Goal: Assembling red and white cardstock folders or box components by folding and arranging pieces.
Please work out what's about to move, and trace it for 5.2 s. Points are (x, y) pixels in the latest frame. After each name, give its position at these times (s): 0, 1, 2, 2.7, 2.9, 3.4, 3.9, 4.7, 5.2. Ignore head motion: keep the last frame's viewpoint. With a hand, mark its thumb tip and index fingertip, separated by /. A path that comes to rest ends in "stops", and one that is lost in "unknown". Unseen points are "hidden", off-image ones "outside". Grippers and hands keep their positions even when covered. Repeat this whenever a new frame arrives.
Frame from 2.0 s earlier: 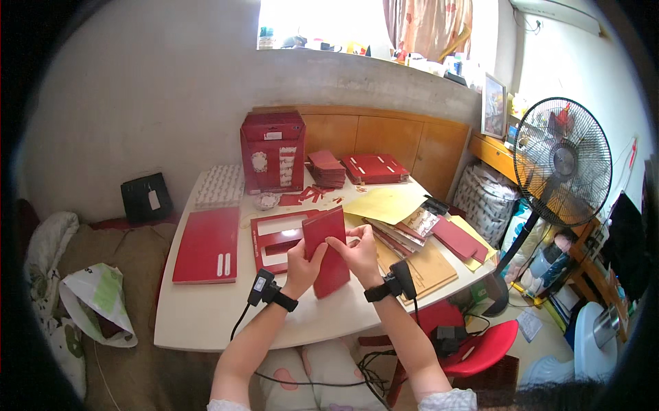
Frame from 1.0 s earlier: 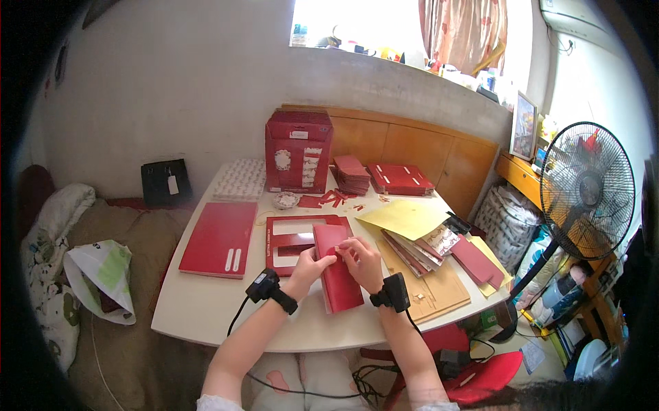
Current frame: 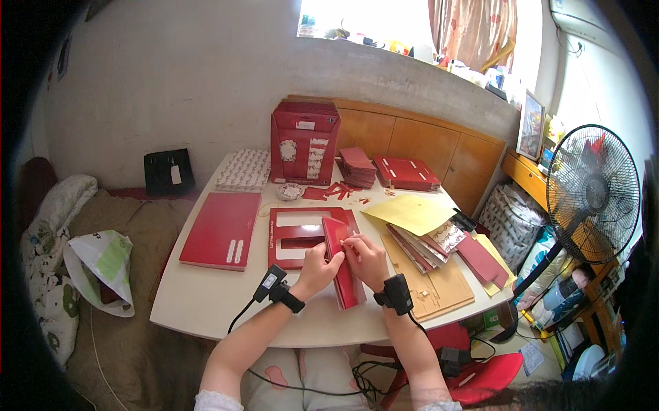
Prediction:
red folded cardstock card: (343, 265) (342, 265) (343, 267) (346, 263) (346, 264) (348, 265) (347, 265) (341, 253) (286, 226)
left hand: (340, 253)/(340, 243) (338, 254)/(338, 247) (337, 254)/(338, 249) (334, 253)/(337, 258) (334, 255)/(336, 259) (335, 252)/(339, 258) (335, 252)/(340, 258) (329, 245)/(334, 252) (270, 227)/(273, 222)
right hand: (347, 246)/(349, 242) (348, 248)/(350, 245) (347, 246)/(352, 246) (373, 200)/(374, 204) (367, 200)/(367, 202) (365, 198)/(364, 198) (365, 199)/(361, 198) (342, 190)/(340, 189) (296, 202)/(294, 190)

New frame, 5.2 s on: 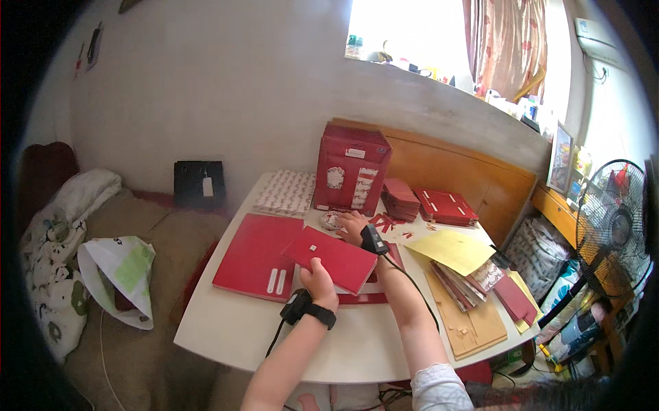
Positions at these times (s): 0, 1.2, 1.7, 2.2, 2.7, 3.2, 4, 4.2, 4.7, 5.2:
red folded cardstock card: (332, 258) (332, 260) (348, 263) (366, 272) (364, 274) (365, 275) (372, 282) (376, 285) (384, 288) (386, 286)
round white floral paper cutout: hidden (333, 219) (377, 218) (399, 267) (394, 272) (396, 276) (390, 274) stops
left hand: (316, 258)/(318, 253) (316, 259)/(320, 255) (332, 258)/(327, 251) (353, 264)/(327, 241) (352, 264)/(332, 248) (351, 266)/(341, 253) (363, 271)/(363, 261) (369, 274)/(367, 263) (371, 272)/(368, 257) (372, 272)/(374, 259)
right hand: (338, 231)/(337, 219) (340, 225)/(343, 224) (390, 228)/(390, 230) (417, 277)/(416, 266) (394, 284)/(411, 259) (399, 284)/(400, 274) (400, 278)/(402, 272) (400, 277)/(404, 271) stops

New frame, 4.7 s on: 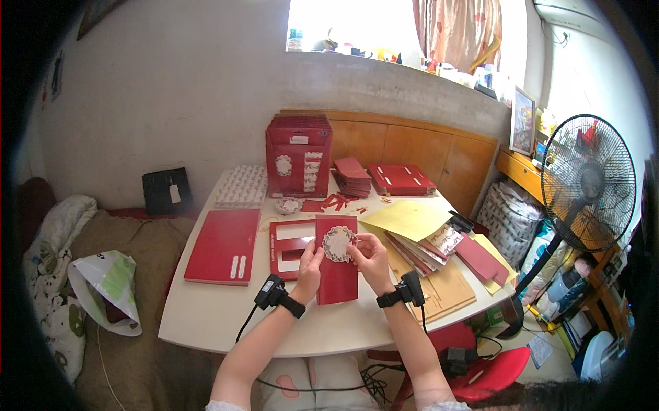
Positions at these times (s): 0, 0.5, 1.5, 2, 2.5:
right hand: (349, 247)/(354, 238) (348, 248)/(353, 239) (338, 255)/(348, 254) stops

